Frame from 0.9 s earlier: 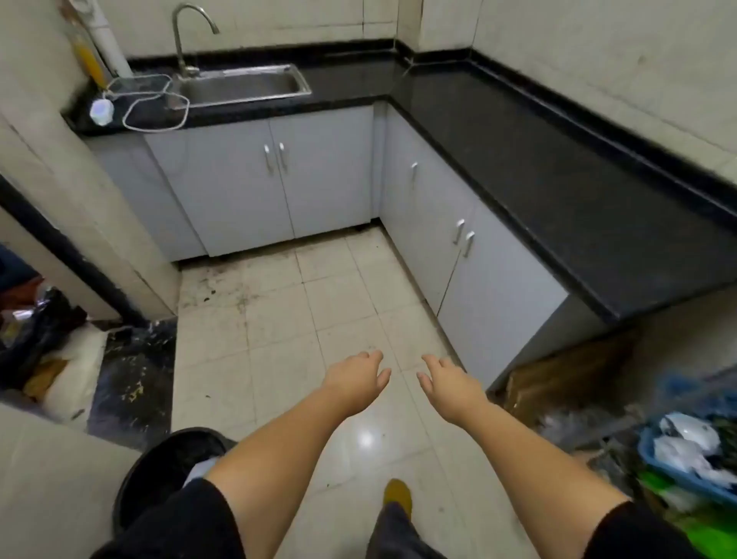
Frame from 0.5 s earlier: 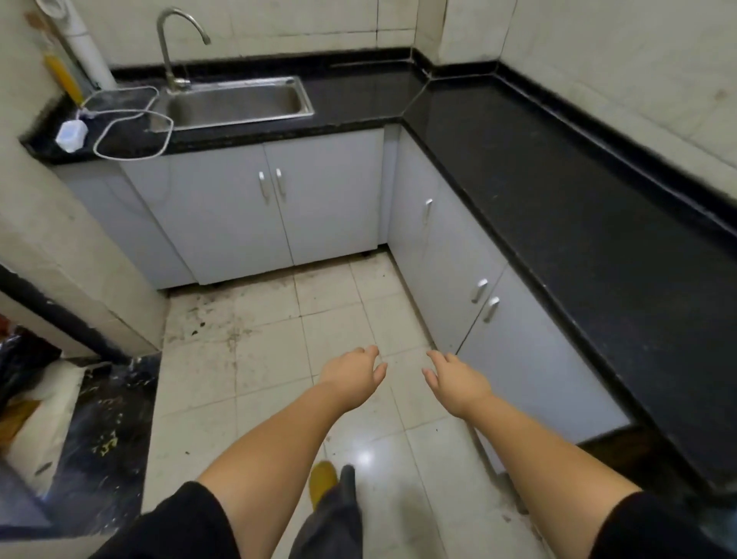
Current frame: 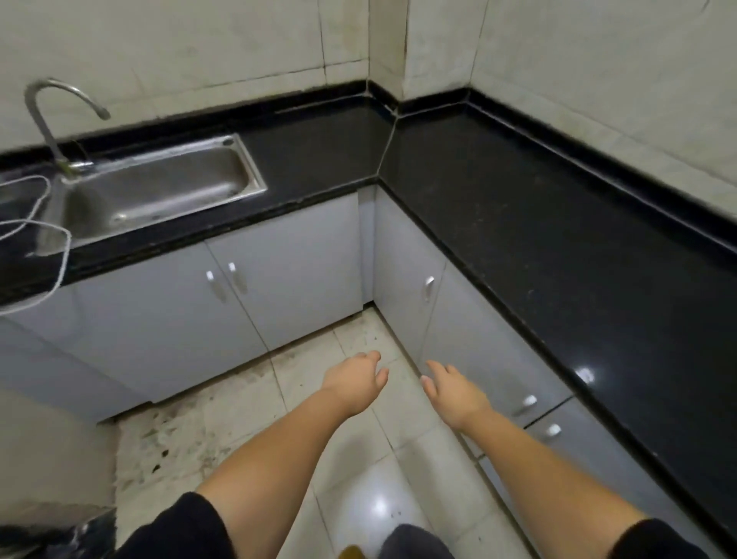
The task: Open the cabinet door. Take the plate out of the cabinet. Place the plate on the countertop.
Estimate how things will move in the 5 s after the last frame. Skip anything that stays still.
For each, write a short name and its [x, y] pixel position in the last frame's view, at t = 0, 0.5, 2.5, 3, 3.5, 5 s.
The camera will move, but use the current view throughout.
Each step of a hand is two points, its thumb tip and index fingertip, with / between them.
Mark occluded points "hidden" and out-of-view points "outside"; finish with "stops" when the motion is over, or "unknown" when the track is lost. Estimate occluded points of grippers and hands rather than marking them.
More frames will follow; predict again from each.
stack of red-rimmed white plates: hidden hidden [439, 261] [428, 270] [377, 259] [574, 206]
left hand: [384, 365]/[374, 360] [413, 280]/[411, 279] [405, 255]/[408, 259] [399, 265]/[401, 268] [345, 255]/[348, 252] [507, 187]/[503, 194]
right hand: [425, 373]/[427, 360] [427, 304]/[429, 303] unknown

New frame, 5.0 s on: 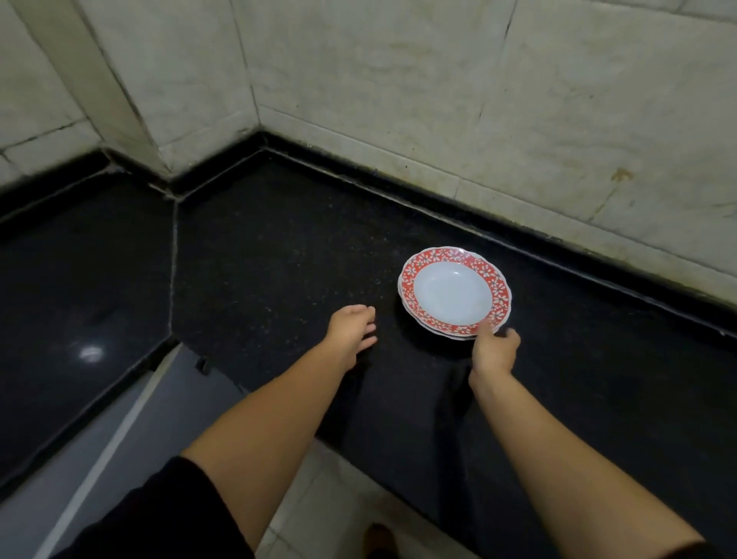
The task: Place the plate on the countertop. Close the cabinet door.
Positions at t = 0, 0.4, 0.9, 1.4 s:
grey cabinet door: [161, 444] [178, 464] [180, 450] [254, 418]
left hand: [374, 311]/[369, 310] [112, 476]/[121, 454] [82, 520]/[96, 542] [252, 471]/[239, 441]
right hand: [479, 320]/[497, 326] [255, 491]/[240, 491] outside [281, 506]/[268, 513]

